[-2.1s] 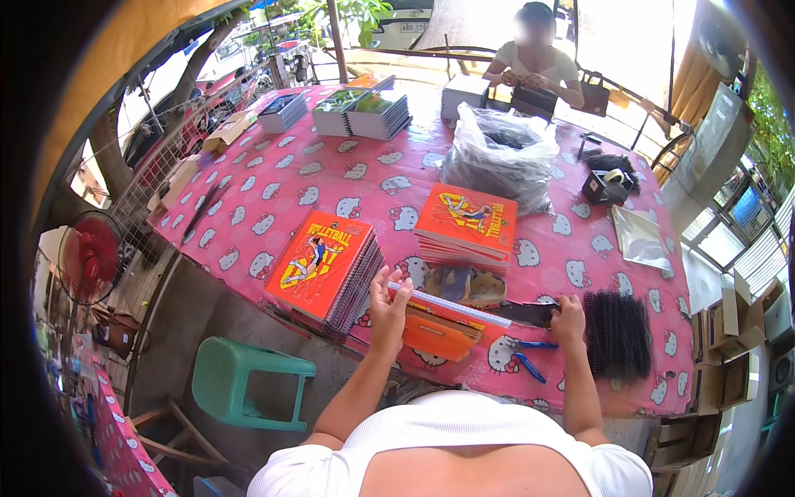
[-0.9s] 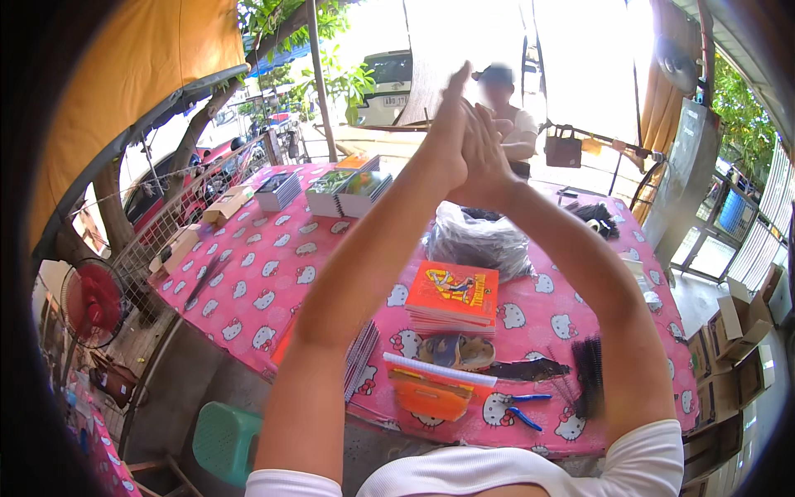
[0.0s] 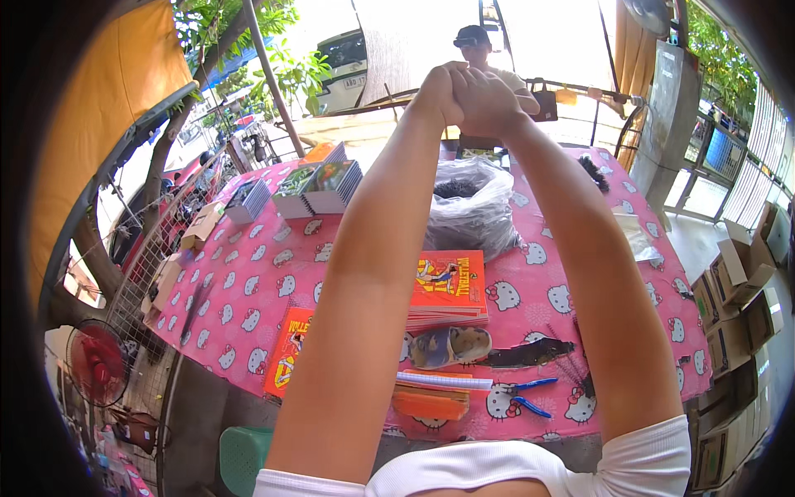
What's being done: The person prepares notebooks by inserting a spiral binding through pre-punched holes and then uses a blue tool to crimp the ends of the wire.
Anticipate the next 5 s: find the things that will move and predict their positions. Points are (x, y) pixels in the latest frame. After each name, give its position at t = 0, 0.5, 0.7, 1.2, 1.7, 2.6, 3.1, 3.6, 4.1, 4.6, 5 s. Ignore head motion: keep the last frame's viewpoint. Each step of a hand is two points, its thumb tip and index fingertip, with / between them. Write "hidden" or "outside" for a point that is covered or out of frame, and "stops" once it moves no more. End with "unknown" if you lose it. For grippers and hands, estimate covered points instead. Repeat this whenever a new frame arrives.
black spiral coil: hidden hidden hidden hidden hidden hidden (554, 334) (516, 373) (517, 383) stops
left hand: (465, 60)/(470, 66) (447, 81)/(448, 85) (447, 89)/(448, 93) (394, 31)/(389, 19) (500, 73)/(489, 73) (492, 235)/(439, 174) (476, 382)/(474, 350) (474, 381)/(469, 375) (474, 386)/(469, 372) (467, 389)/(465, 378) (464, 386)/(459, 384)
right hand: (459, 102)/(457, 81) (444, 127)/(443, 101) (447, 135)/(442, 107) (393, 53)/(417, 32) (448, 89)/(454, 78) (544, 259)/(556, 239) (557, 335)/(557, 330) (507, 378)/(506, 365) (491, 381)/(496, 369) (484, 385)/(491, 378) (481, 386)/(484, 378)

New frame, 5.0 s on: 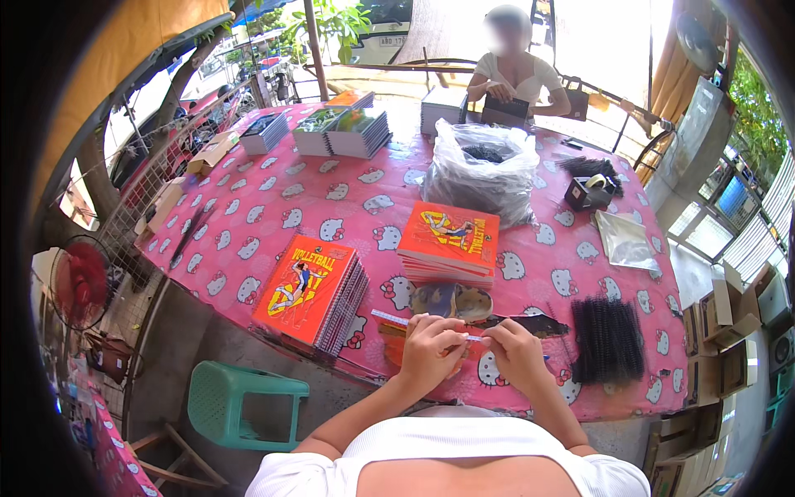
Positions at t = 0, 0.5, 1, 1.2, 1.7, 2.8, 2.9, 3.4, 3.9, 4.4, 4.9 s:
orange volleyball notebook: (430, 332) (436, 334) (434, 332) (438, 331) (438, 336) (436, 336) (437, 330) (433, 334) (398, 325) (402, 319) (401, 326)
small blue-strapped sandal: (452, 302) (452, 302) (469, 286) (492, 316) (478, 298) (425, 298) (428, 294) (447, 301) stops
blue-handled pliers: (519, 367) (519, 367) (519, 367) (519, 367) (519, 367) (519, 367) (519, 367) (513, 363) (518, 358) (470, 373) (467, 362)
black spiral coil: (522, 344) (527, 346) (527, 346) (527, 346) (472, 333) (439, 331) (440, 326) (445, 325) (447, 331) (453, 329) (447, 319)
left hand: (465, 341)/(461, 337) (463, 344)/(462, 330) (462, 342)/(453, 332) (465, 343)/(453, 335) (428, 332)/(415, 316) (375, 316)/(378, 309) (376, 311)/(379, 306) (397, 306)/(389, 300) (441, 363)/(430, 356) (440, 363)/(431, 352) (438, 342)/(426, 340)
right hand: (482, 344)/(486, 336) (496, 379)/(495, 365) (482, 303)/(491, 289) (503, 331)/(503, 309) (487, 317)/(483, 292) (432, 319)/(434, 295) (449, 310)/(455, 290) (509, 377)/(516, 346) (514, 371)/(520, 345) (467, 388)/(470, 360) (463, 380)/(471, 347)

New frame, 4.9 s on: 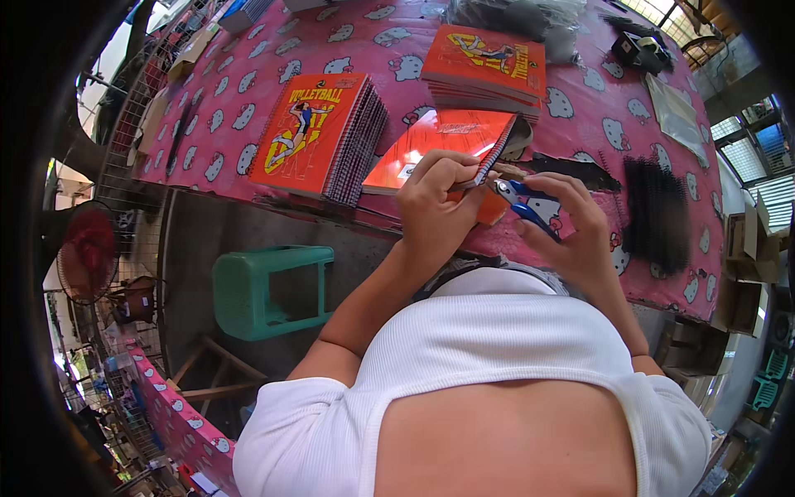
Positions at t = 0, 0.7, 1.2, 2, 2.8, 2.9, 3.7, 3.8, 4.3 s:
orange volleyball notebook: (441, 149) (438, 136) (301, 49) (306, 123) stops
orange volleyball notebook: (484, 62) (484, 62) (484, 62) (492, 66) (461, 172) (465, 167) (478, 154) (472, 157) (462, 156)
blue-handled pliers: (525, 204) (577, 226) stops
black spiral coil: hidden hidden hidden hidden hidden hidden (599, 162) (563, 160) (570, 194)
left hand: (487, 175)/(474, 171) (479, 151)/(461, 145) (220, 202)/(227, 187) (318, 150)/(275, 124) (429, 164)/(373, 116) (427, 164)/(367, 124) (529, 183)/(535, 137) (531, 183)/(535, 146) (532, 189)/(531, 177)
right hand: (521, 227)/(533, 183) (566, 216)/(580, 188) (355, 23)/(368, 3) (541, 81)/(549, 86) (509, 208)/(516, 188) (507, 212)/(521, 186) (597, 163)/(603, 153) (578, 170)/(581, 155) (551, 198)/(556, 181)

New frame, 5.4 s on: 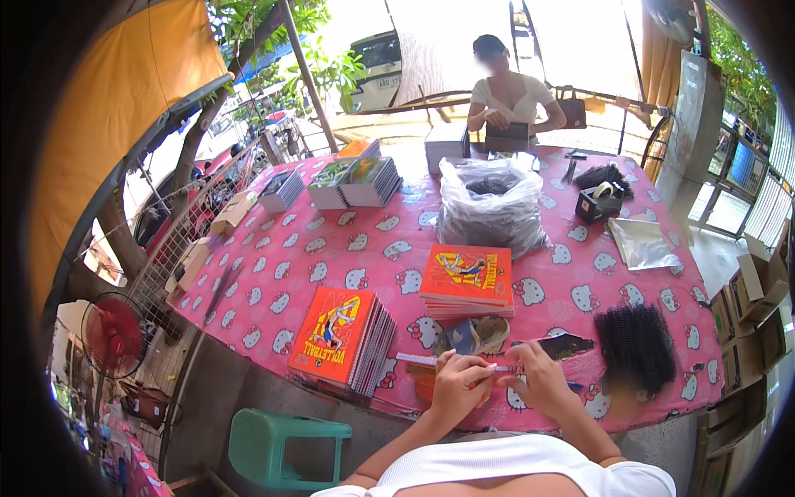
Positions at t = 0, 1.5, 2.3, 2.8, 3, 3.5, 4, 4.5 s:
orange volleyball notebook: (450, 365) (451, 367) (455, 365) (449, 367) (453, 366) (453, 367) (456, 367) (415, 353)
small blue-strapped sandal: (473, 337) (547, 323) (507, 324) (469, 334) (465, 333) (432, 333) (456, 343) (468, 342)
black spiral coil: (540, 369) (546, 377) (501, 361) (472, 360) (469, 361) (459, 361) stops
left hand: (491, 375)/(491, 370) (487, 373)/(472, 366) (456, 368)/(439, 357) (415, 359)/(408, 346) (406, 359)/(402, 344) (398, 356)/(399, 345) (403, 353)/(398, 350) (444, 391)/(431, 387)
right hand: (508, 372)/(512, 361) (526, 336)/(525, 315) (498, 348)/(491, 326) (474, 347)/(457, 325) (470, 347)/(453, 320) (455, 346)/(441, 323) (491, 359)/(486, 331) (539, 407)/(545, 380)

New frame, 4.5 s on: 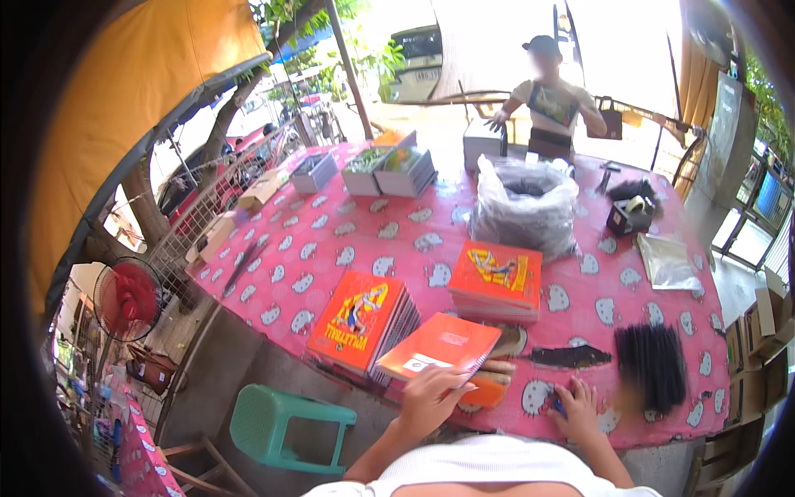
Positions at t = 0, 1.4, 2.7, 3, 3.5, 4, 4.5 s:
orange volleyball notebook: (441, 347) (406, 323) hidden hidden hidden hidden hidden
orange volleyball notebook: (497, 272) (497, 272) (497, 298) (501, 336) (469, 364) (471, 365) (465, 358)
blue-handled pliers: (558, 401) (547, 377) (576, 388) stops
black spiral coil: (481, 359) (401, 298) hidden hidden hidden hidden hidden
left hand: (465, 388)/(453, 382) (355, 333)/(346, 343) (415, 320)/(400, 301) (442, 341)/(440, 326) (417, 350)/(413, 335) (431, 343)/(413, 325) (528, 373)/(525, 360)
right hand: (550, 415)/(560, 389) (547, 392)/(552, 377) (536, 316)/(550, 295) (532, 370)/(542, 349) (518, 398)/(525, 368) (617, 347)/(630, 341) (618, 337)/(625, 335)

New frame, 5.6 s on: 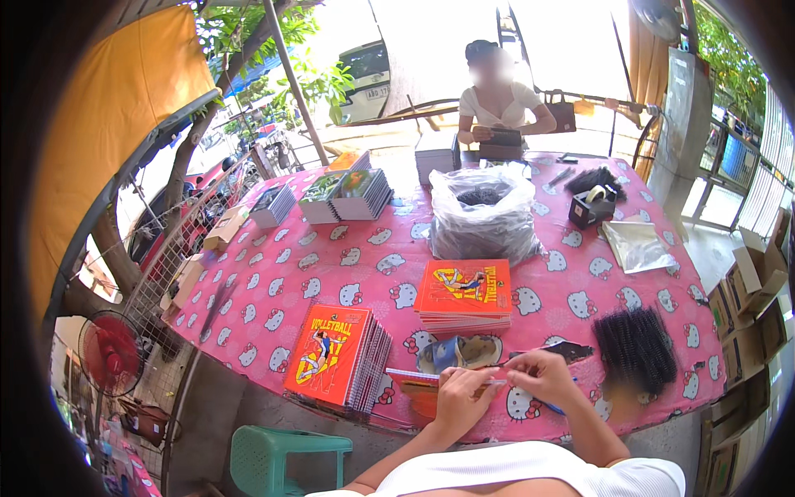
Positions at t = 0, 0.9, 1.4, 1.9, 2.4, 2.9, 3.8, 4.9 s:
orange volleyball notebook: (435, 379) (433, 383) (439, 381) (442, 380) (441, 381) (444, 383) (450, 385) (458, 383)
small blue-strapped sandal: (460, 353) (460, 353) (460, 353) (460, 353) (460, 353) (451, 354) (480, 356) (437, 352)
black spiral coil: (528, 364) (534, 380) (537, 380) (536, 380) (527, 376) (538, 379) (493, 385) (459, 380)
left hand: (499, 385)/(494, 378) (497, 386)/(490, 384) (483, 385)/(482, 379) (483, 385)/(483, 379) (483, 389)/(476, 370) (484, 391)/(475, 379) (462, 388)/(445, 375) (400, 380)/(402, 368)
right hand: (510, 376)/(509, 368) (506, 390)/(505, 381) (502, 385)/(504, 371) (501, 382)/(502, 374) (500, 393)/(501, 384) (471, 369)/(466, 350) (495, 360)/(486, 339) (452, 363)/(435, 338)

